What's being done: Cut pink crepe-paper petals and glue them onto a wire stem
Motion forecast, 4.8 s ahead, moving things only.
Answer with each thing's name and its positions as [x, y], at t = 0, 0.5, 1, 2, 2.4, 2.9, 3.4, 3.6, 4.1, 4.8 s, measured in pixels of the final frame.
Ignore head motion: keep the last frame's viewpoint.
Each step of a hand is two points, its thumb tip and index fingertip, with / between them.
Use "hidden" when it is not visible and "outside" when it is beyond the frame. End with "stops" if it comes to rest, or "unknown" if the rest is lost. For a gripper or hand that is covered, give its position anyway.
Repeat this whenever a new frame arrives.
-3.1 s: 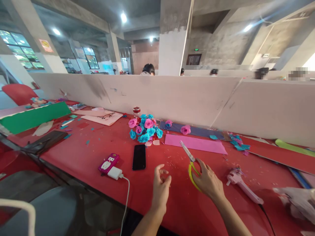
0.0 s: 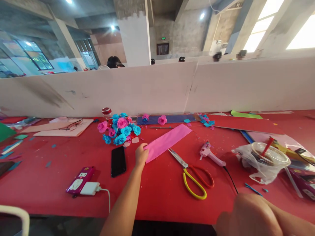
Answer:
yellow and red handled scissors: [187, 168] [187, 168] [187, 167] [201, 173] [191, 173] [189, 170] [189, 174] stops
long pink crepe-paper strip: [167, 142] [167, 144] [161, 150] [167, 151] [173, 150] stops
pale pink rounded petal template: [127, 143] [127, 143] [127, 143] [127, 143] [127, 143] [127, 143] [127, 143] [131, 144] [140, 148] [148, 146]
left hand: [146, 149]/[148, 145] [149, 149]/[149, 146] [143, 156]/[144, 152] [156, 161]/[153, 154] [161, 164]/[157, 156] [156, 162]/[157, 162] [138, 149]/[140, 149] [136, 146]/[136, 143] [140, 147]/[140, 146] [150, 143]/[149, 143]

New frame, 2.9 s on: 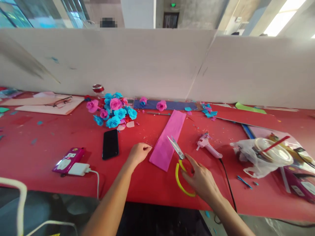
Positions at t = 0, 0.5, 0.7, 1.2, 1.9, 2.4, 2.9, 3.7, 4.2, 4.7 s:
pale pink rounded petal template: [121, 127] [121, 127] [125, 129] [135, 132] [145, 131] [160, 151] [163, 158] [156, 151] [155, 154] [161, 159]
left hand: [150, 149]/[151, 149] [132, 135]/[134, 135] [130, 131]/[131, 127] [135, 132]/[135, 132] [145, 129]/[144, 129] [159, 149]/[162, 149] [162, 159]/[160, 158] [156, 167]/[160, 162] [150, 153]/[150, 152] [158, 157]/[158, 154]

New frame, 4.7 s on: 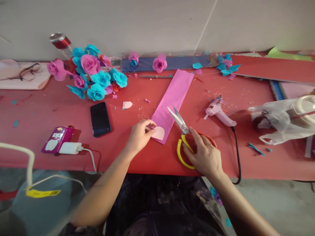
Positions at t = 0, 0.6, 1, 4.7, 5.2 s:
left hand: [156, 130]/[156, 127] [156, 134]/[164, 136] [159, 136]/[164, 138] [158, 139]/[162, 132] [158, 138]/[161, 132]

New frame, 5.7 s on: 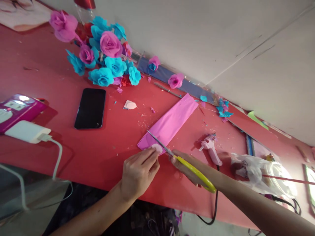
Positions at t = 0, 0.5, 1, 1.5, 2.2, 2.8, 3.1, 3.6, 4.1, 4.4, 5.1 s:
yellow and red handled scissors: [177, 158] [183, 152] [185, 159] [185, 159] [185, 159] [185, 159] [185, 159] [185, 159] [185, 159] [185, 159] [188, 160]
pale pink rounded petal template: [157, 149] [153, 159] [151, 165] [180, 131] [176, 117] [179, 124] [178, 124] [179, 127] [178, 123] [170, 120] [155, 113]
small folded pink crepe-paper petal piece: hidden [149, 149] [152, 157] [185, 119] [185, 115] [187, 122] [186, 122] [188, 126] [187, 126] [179, 122] [163, 115]
left hand: [155, 159]/[161, 151] [151, 170]/[159, 165] [148, 158]/[147, 152] [179, 121]/[174, 109] [176, 117]/[175, 113] [183, 132]/[183, 122] [182, 131]/[183, 123] [181, 131]/[184, 126] [180, 128]/[181, 121] [174, 121]/[173, 117] [159, 114]/[155, 110]
right hand: [170, 159]/[175, 167] [181, 159]/[182, 149] [166, 169]/[165, 154] [186, 131]/[182, 127] [190, 124]/[193, 125] [182, 125]/[182, 127] [180, 125]/[181, 128] [185, 134]/[197, 111] [186, 132]/[189, 130] [187, 129]/[184, 124] [193, 178]/[193, 156]

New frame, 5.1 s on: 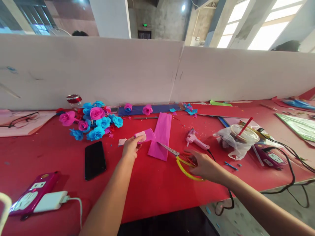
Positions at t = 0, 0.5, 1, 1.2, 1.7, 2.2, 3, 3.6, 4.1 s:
yellow and red handled scissors: [180, 157] [164, 158] [157, 143] [157, 142] [157, 143] [158, 144] [157, 146] [171, 135] [176, 134]
pale pink rounded petal template: [141, 136] [131, 129] [136, 127] [139, 127] [137, 129] [137, 129] [138, 131] [157, 142] [159, 133]
small folded pink crepe-paper petal piece: [147, 135] [136, 125] [141, 122] [143, 123] [142, 125] [140, 127] [141, 132] [156, 139] [158, 130]
small pink crepe-paper offcut: hidden hidden hidden hidden hidden [146, 123] [147, 127] [148, 131] [148, 131]
left hand: [143, 136]/[140, 135] [134, 129]/[131, 130] [139, 126]/[135, 126] [141, 126]/[137, 128] [139, 127]/[136, 128] [139, 128]/[135, 128] [140, 130]/[137, 130] [161, 143]/[160, 140] [162, 132]/[160, 133]
right hand: [191, 168]/[183, 151] [164, 163]/[158, 162] [153, 144]/[151, 148] [154, 143]/[154, 147] [153, 144]/[154, 147] [153, 146]/[154, 148] [152, 147]/[154, 151] [162, 140]/[164, 134] [164, 135]/[168, 132]

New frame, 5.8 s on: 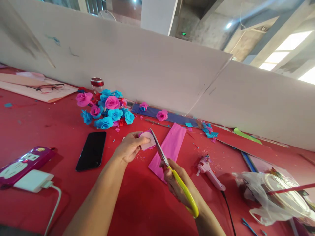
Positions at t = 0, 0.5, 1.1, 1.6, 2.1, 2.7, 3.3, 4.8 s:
yellow and red handled scissors: hidden [172, 170] [187, 157] [181, 159] [170, 165] [171, 167] [172, 171] [198, 188]
pale pink rounded petal template: [147, 140] [145, 142] [165, 159] [157, 143] [152, 140] [155, 142] [150, 143] [161, 168]
small folded pink crepe-paper petal piece: [148, 138] [146, 140] [166, 155] [160, 141] [155, 137] [158, 139] [155, 141] [166, 164]
left hand: [151, 139]/[148, 138] [148, 142]/[148, 139] [168, 162]/[170, 157] [160, 142]/[158, 139] [155, 140]/[151, 138] [158, 140]/[155, 139] [155, 142]/[153, 143] [167, 170]/[169, 166]

